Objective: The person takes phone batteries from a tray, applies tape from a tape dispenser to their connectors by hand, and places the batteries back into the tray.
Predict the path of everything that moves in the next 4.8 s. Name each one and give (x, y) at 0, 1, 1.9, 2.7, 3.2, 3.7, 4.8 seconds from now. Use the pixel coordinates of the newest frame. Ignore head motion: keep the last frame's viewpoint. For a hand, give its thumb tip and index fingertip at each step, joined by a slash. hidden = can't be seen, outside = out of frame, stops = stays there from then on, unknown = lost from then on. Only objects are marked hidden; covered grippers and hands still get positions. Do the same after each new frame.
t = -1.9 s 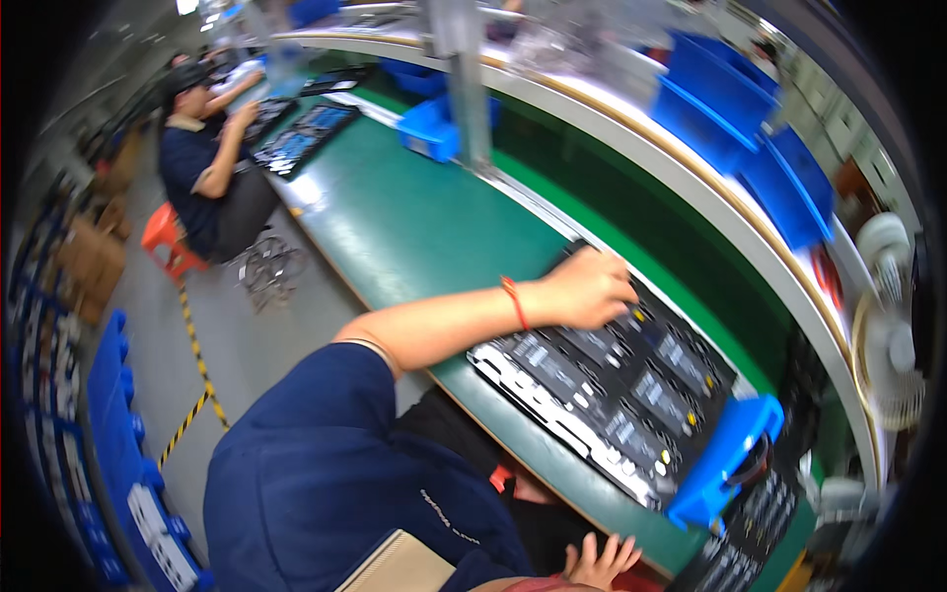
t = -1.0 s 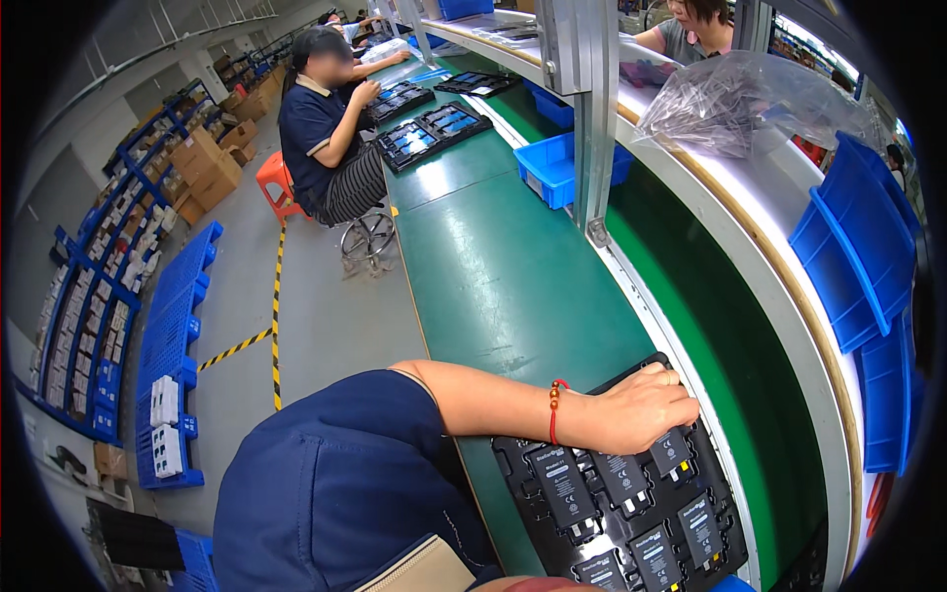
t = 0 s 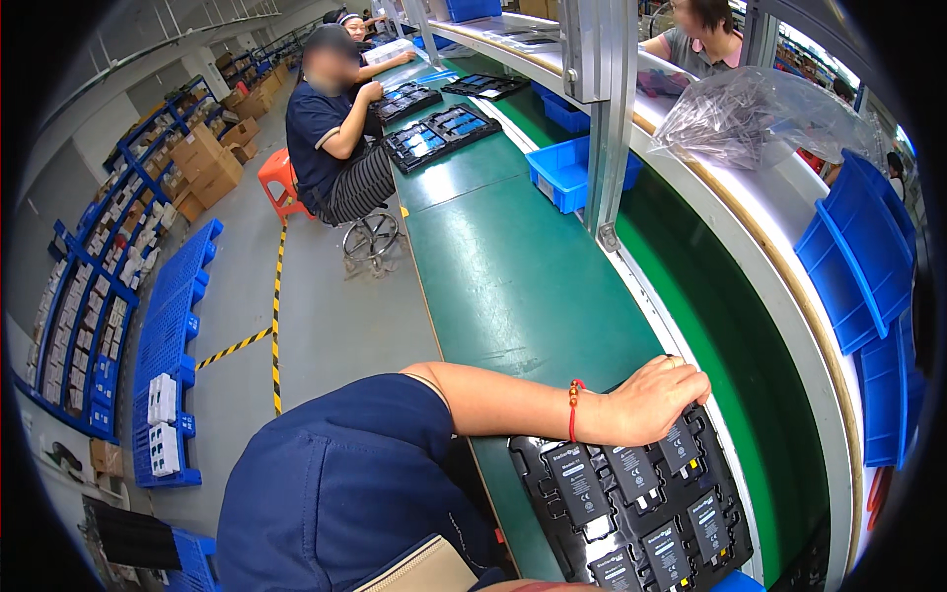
black phone battery: (632, 469) (632, 469) (632, 469) (632, 469) (632, 469) (641, 473) outside
left hand: (688, 396)/(700, 397) (694, 391)/(699, 388) (680, 388)/(715, 371) (694, 394)/(702, 398) (699, 404)/(704, 405) (637, 474)/(665, 451) outside

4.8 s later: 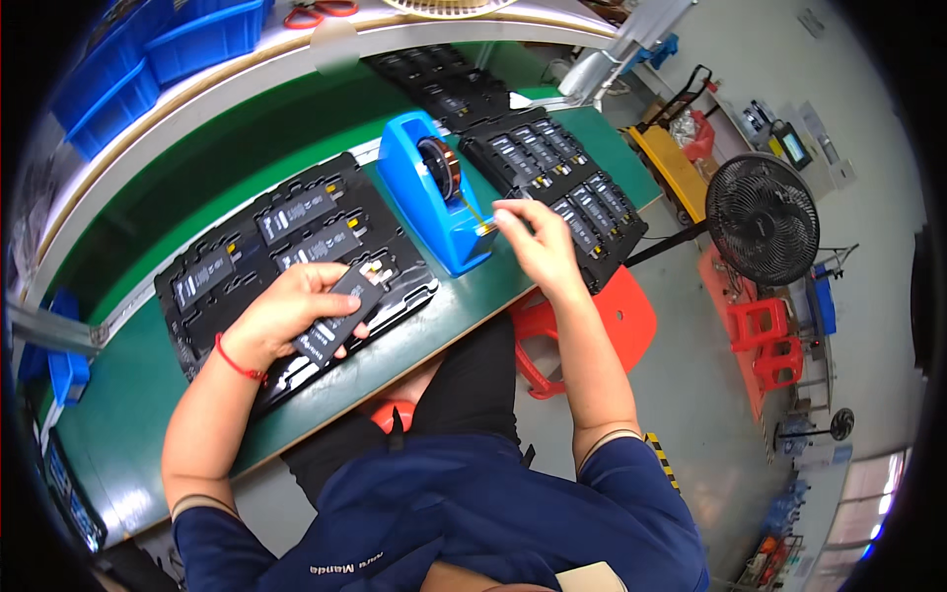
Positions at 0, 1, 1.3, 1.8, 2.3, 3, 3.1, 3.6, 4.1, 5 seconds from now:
black phone battery: (337, 315) (332, 318) (327, 328) (328, 346) (328, 349) (330, 349) (330, 349) (333, 349) (328, 317) (331, 311)
piece of amber tape: hidden (499, 226) (504, 230) (388, 308) (382, 312) (383, 314) (382, 314) (377, 291) (372, 267) (376, 280)
left hand: (360, 300)/(372, 291) (368, 299)/(382, 290) (367, 310)/(382, 294) (369, 335)/(394, 313) (369, 339)/(392, 322) (370, 342)/(395, 325) (370, 342)/(395, 325) (371, 340)/(395, 319) (366, 307)/(381, 283) (370, 318)/(377, 294)
right hand: (499, 216)/(498, 210) (504, 232)/(501, 233) (514, 235)/(511, 234) (410, 307)/(410, 299) (404, 307)/(406, 301) (404, 310)/(406, 301) (403, 309)/(406, 303) (402, 308)/(415, 304) (410, 290)/(417, 288) (394, 286)/(399, 278)

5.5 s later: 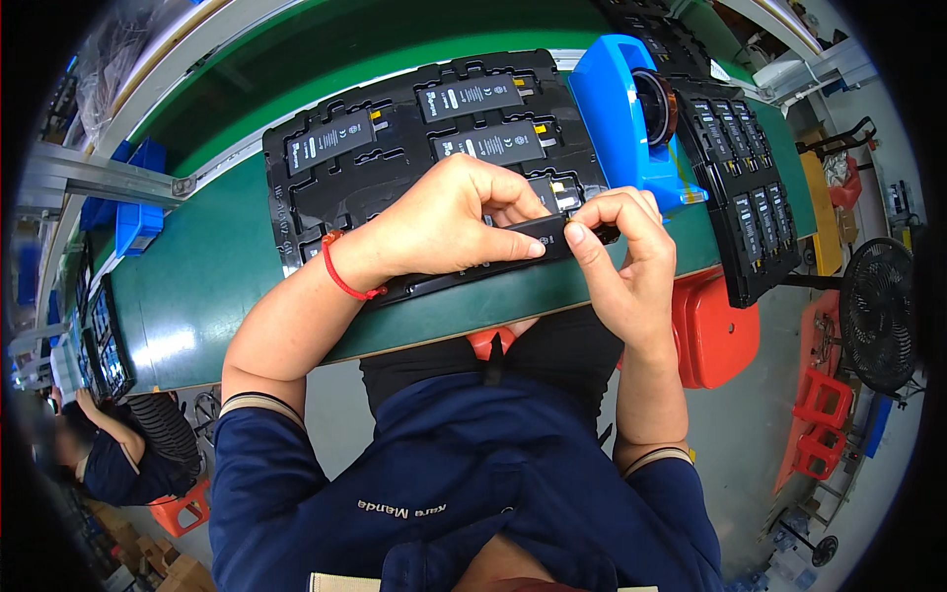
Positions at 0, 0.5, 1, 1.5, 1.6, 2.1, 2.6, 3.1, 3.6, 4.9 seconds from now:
black phone battery: (521, 241) (518, 244) (353, 191) (344, 192) stops
black phone battery: hidden hidden (370, 246) (370, 246) (370, 246) (360, 244) (370, 227) (454, 256) (454, 270) (495, 260)
piece of amber tape: (568, 218) (466, 185) (383, 166) stops
piece of amber tape: hidden hidden hidden hidden hidden (682, 191) (678, 209) (691, 228) (509, 239) hidden
left hand: (534, 253)/(546, 231) (531, 242)/(533, 217) (363, 184)/(361, 156) (376, 185)/(370, 131) (367, 194)/(358, 161) (367, 258)/(347, 228) (394, 211)/(403, 202) (475, 252)/(512, 226) (473, 272)/(511, 252) (494, 272)/(529, 255)
right hand: (569, 227)/(579, 226) (576, 232)/(578, 215) (667, 219)/(678, 184) (716, 212)/(715, 197) (719, 205)/(717, 193) (683, 184)/(681, 187) (679, 210)/(675, 214) (688, 228)/(687, 234) (523, 238)/(532, 230) (536, 230)/(545, 227)

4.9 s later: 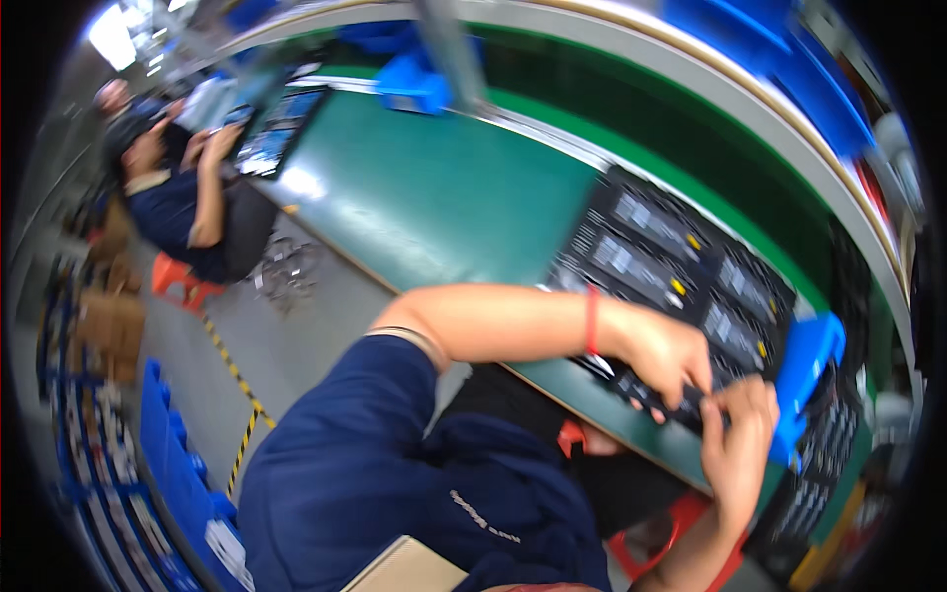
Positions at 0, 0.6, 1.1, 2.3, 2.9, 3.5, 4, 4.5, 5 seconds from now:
black phone battery: (661, 397) (696, 383) (635, 372) (636, 378) (632, 379) (646, 387) (626, 329) (601, 300) (831, 415)
piece of amber tape: hidden hidden (711, 376) (705, 383) (701, 388) (693, 368) (684, 350) (649, 324) (652, 322)
left hand: (665, 407)/(690, 414) (676, 405)/(701, 412) (676, 389)/(696, 388) (676, 398)/(696, 400) (673, 398)/(684, 392) (673, 400)/(678, 390) (655, 348)/(680, 330) (612, 321)/(639, 291) (578, 262)/(563, 222)
right hand: (711, 404)/(719, 406) (719, 395)/(738, 406) (724, 402)/(732, 408) (710, 394)/(721, 397) (708, 395)/(717, 399) (708, 390)/(710, 388) (733, 407)/(768, 376) (747, 414)/(762, 401) (748, 394)/(766, 378)

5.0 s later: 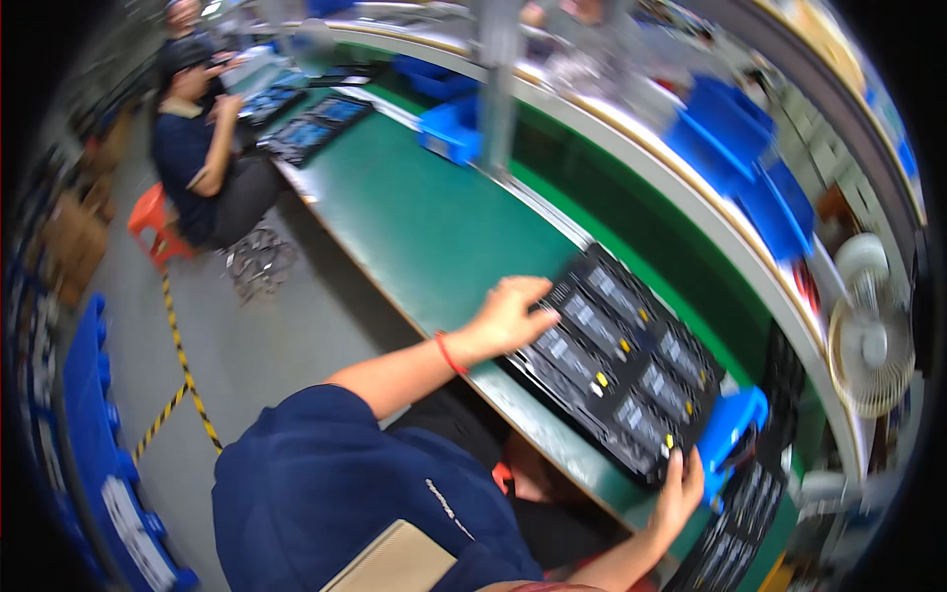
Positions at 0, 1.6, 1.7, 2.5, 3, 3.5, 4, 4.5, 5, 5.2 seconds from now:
black phone battery: hidden (691, 367) (691, 367) (691, 367) (691, 367) (691, 367) (688, 364) (710, 377) (670, 427) (666, 428)
black plastic battery tray: (624, 360) (761, 555) (749, 551) (733, 535) (736, 535) (734, 536) (736, 537) (746, 528) stops
left hand: (552, 318)/(548, 284) (688, 347)/(696, 320) (679, 352)/(688, 321) (677, 362)/(690, 332) (680, 364)/(692, 334) (679, 362)/(692, 333) (682, 376)/(684, 354) (703, 375)/(704, 365) (680, 427)/(680, 435) (676, 432)/(678, 439)
right hand: (674, 456)/(692, 447) outside outside outside outside outside outside (725, 536)/(731, 529) (710, 499)/(707, 499) (713, 505)/(707, 507)

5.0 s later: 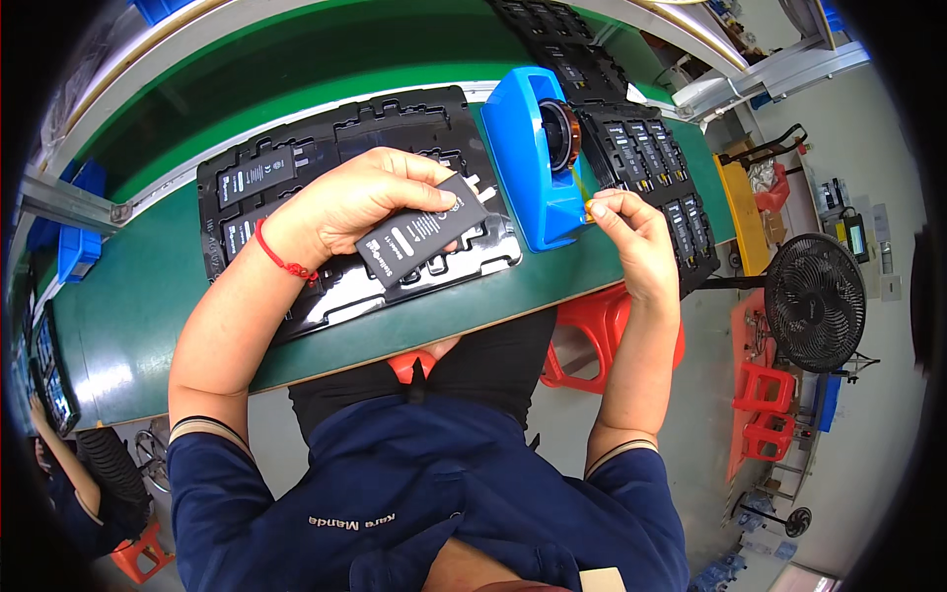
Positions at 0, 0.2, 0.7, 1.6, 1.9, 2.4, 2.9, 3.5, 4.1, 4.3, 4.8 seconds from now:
black phone battery: (422, 231) (421, 236) (429, 233) (425, 292) (421, 298) (424, 301) (436, 280) (454, 259) stops
piece of amber tape: (589, 212) (593, 217) (595, 220) (509, 268) (490, 276) (491, 278) (504, 248) (504, 232) (503, 241) (503, 242) hidden
left hand: (452, 200)/(466, 202) (454, 208)/(471, 206) (461, 213)/(474, 208) (460, 288)/(489, 282) (457, 295)/(485, 291) (458, 299)/(482, 297) (465, 280)/(495, 266) (470, 257)/(486, 245) stops
right hand: (588, 211)/(586, 209) (599, 213)/(594, 219) (588, 230)/(586, 234) (524, 265)/(531, 259) (502, 270)/(512, 264) (504, 274)/(512, 269) (536, 245)/(562, 247) (508, 247)/(519, 238) (501, 248)/(513, 244) (497, 249)/(507, 246) (506, 239)/(508, 237)

